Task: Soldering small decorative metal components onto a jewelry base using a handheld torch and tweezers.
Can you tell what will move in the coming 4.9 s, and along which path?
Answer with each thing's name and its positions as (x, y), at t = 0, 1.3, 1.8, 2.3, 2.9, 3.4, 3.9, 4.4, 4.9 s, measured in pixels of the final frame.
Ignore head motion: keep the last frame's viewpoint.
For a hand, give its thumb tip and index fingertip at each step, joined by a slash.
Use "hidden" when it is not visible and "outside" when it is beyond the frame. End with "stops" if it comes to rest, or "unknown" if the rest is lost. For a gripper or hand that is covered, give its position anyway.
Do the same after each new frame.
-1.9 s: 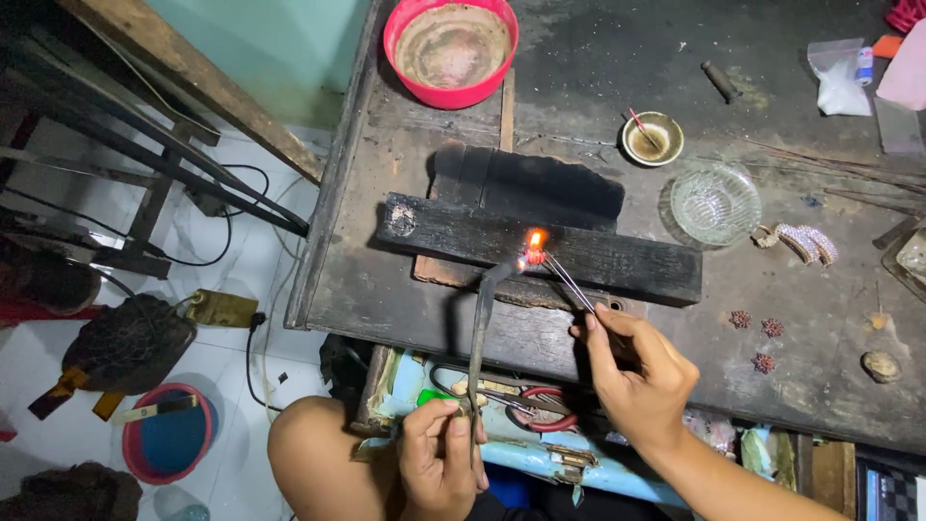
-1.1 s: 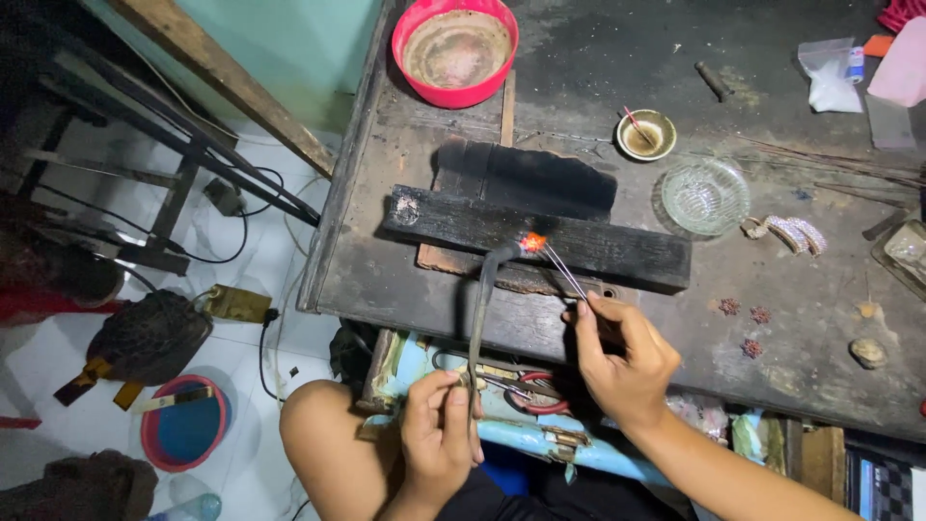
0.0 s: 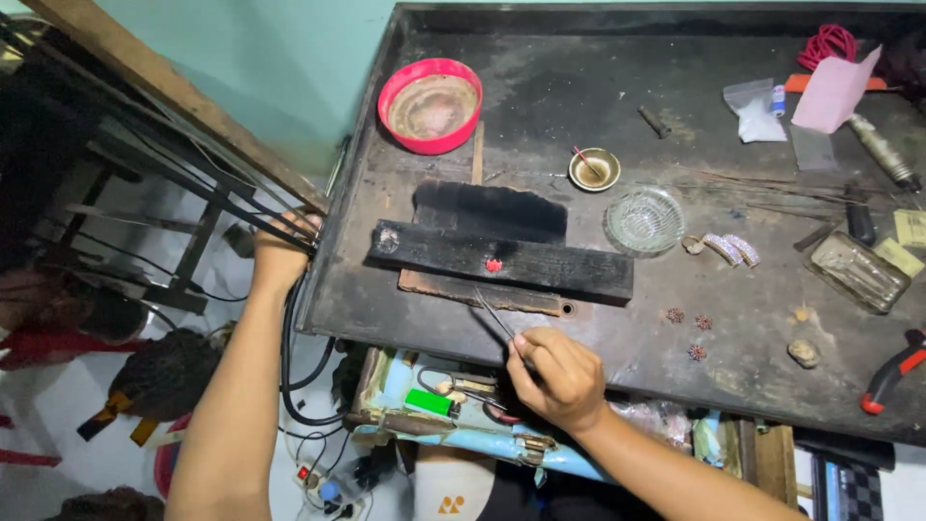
metal tweezers: (502, 326) (455, 248) (449, 257) (452, 256) (446, 254) (451, 246) stops
left hand: (320, 219)/(319, 210) (438, 246)/(453, 248) (446, 258)/(455, 256) (444, 259)/(457, 253) (436, 255)/(447, 253) stops
right hand: (513, 344)/(518, 349) (505, 447)/(513, 450) unknown

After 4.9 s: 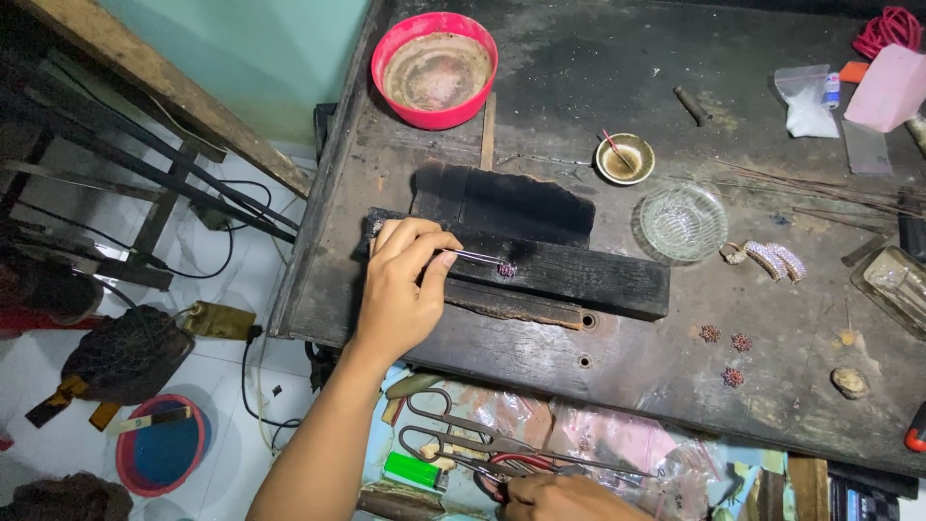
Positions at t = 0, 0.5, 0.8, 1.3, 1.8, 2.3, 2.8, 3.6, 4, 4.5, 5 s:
metal tweezers: (460, 252) (461, 252) (461, 252) (461, 253) (461, 254) (461, 252) (464, 253) (516, 331) (530, 375) (541, 378) (532, 380)
round ribbed glass dish: (683, 221) (683, 221) (683, 221) (683, 221) (683, 221) (683, 221) (683, 221) (727, 243) (627, 376) (598, 379) (595, 381)
left hand: (445, 252)/(456, 251) (445, 252)/(457, 249) (445, 251)/(455, 249) (443, 252)/(454, 251) (446, 253)/(454, 251) (444, 253)/(452, 249) (439, 263)/(439, 253) (514, 338)/(511, 329) (531, 376)/(526, 374) (534, 379)/(535, 374) (537, 381)/(538, 379)
right hand: outside outside outside outside outside outside (689, 312)/(699, 281) (701, 299)/(755, 179) (602, 429)/(660, 325) (578, 420)/(634, 347) (575, 419)/(630, 352)

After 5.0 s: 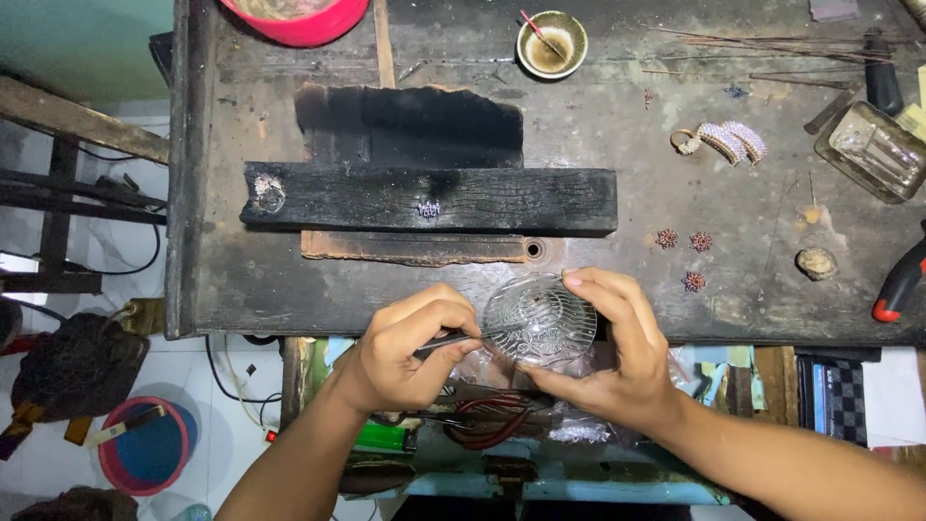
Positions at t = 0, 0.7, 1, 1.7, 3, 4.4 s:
metal tweezers: (466, 337) (472, 327) (472, 325) (473, 324) (454, 331) (335, 231)
round ribbed glass dish: (540, 321) (540, 322) (541, 322) (541, 320) (541, 326) (598, 89)
left hand: (472, 336)/(473, 334) (472, 330)/(475, 326) (476, 330)/(477, 323) (473, 327)/(478, 324) (460, 330)/(455, 331) (338, 227)/(337, 230)
right hand: (525, 365)/(573, 282) (526, 367)/(572, 282) (525, 368)/(571, 283) (525, 366)/(570, 283) (524, 369)/(573, 284) (543, 222)/(562, 193)

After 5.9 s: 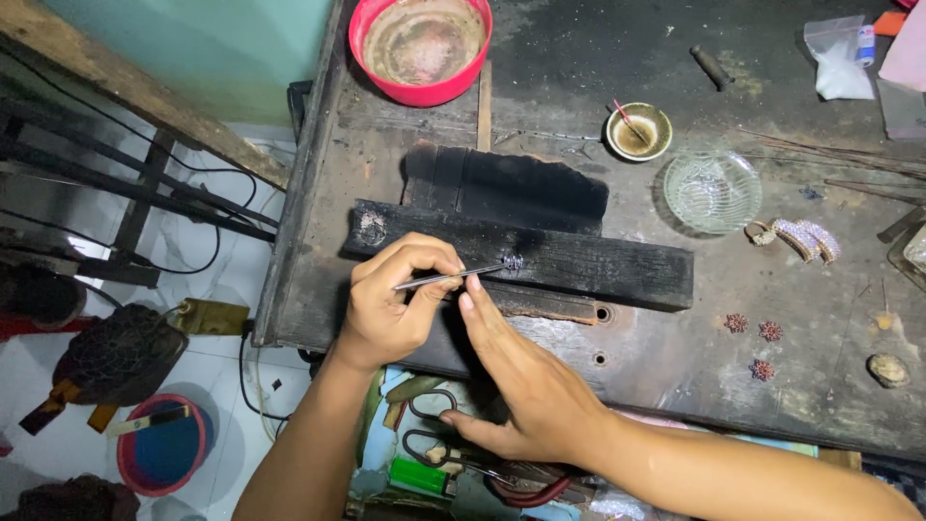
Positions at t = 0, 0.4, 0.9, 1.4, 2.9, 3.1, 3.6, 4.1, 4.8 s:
metal tweezers: (449, 276) (448, 276) (448, 276) (449, 275) (491, 348) stops
worn light-blue drawer: (557, 470) (557, 470) (557, 470) (557, 470) (565, 468) (567, 460) (564, 441) stops
left hand: (449, 270)/(452, 274) (451, 270)/(451, 274) (452, 271)/(452, 274) (451, 270)/(453, 274) outside outside/(486, 514) (122, 399)/(180, 358) (201, 214)/(206, 206) outside
right hand: (445, 420)/(465, 299) (445, 418)/(467, 299) (446, 417)/(467, 299) (446, 416)/(467, 302) outside/(571, 516) outside/(575, 511) outside/(587, 500) outside outside

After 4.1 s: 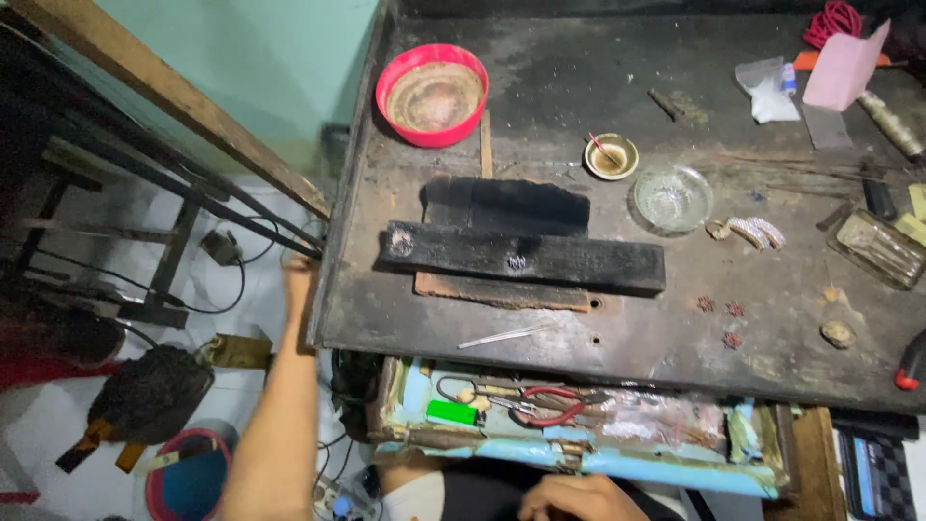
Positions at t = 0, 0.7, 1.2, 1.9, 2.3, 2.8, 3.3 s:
handheld gas torch: hidden (251, 514) (484, 387) (596, 418) (584, 425) (567, 429) (520, 409)
green lighter: (454, 412) (454, 412) (454, 412) (482, 388) (533, 380) (542, 373) (449, 439)
left hand: (262, 241)/(264, 236) outside (439, 429)/(450, 403) (474, 387)/(487, 375) (519, 347)/(550, 370) (533, 332)/(553, 383) (480, 462)/(467, 421)
right hand: (529, 517)/(525, 520) outside (489, 474)/(477, 485) (582, 508)/(608, 444) (561, 519)/(595, 455) outside/(577, 451) (506, 502)/(528, 426)

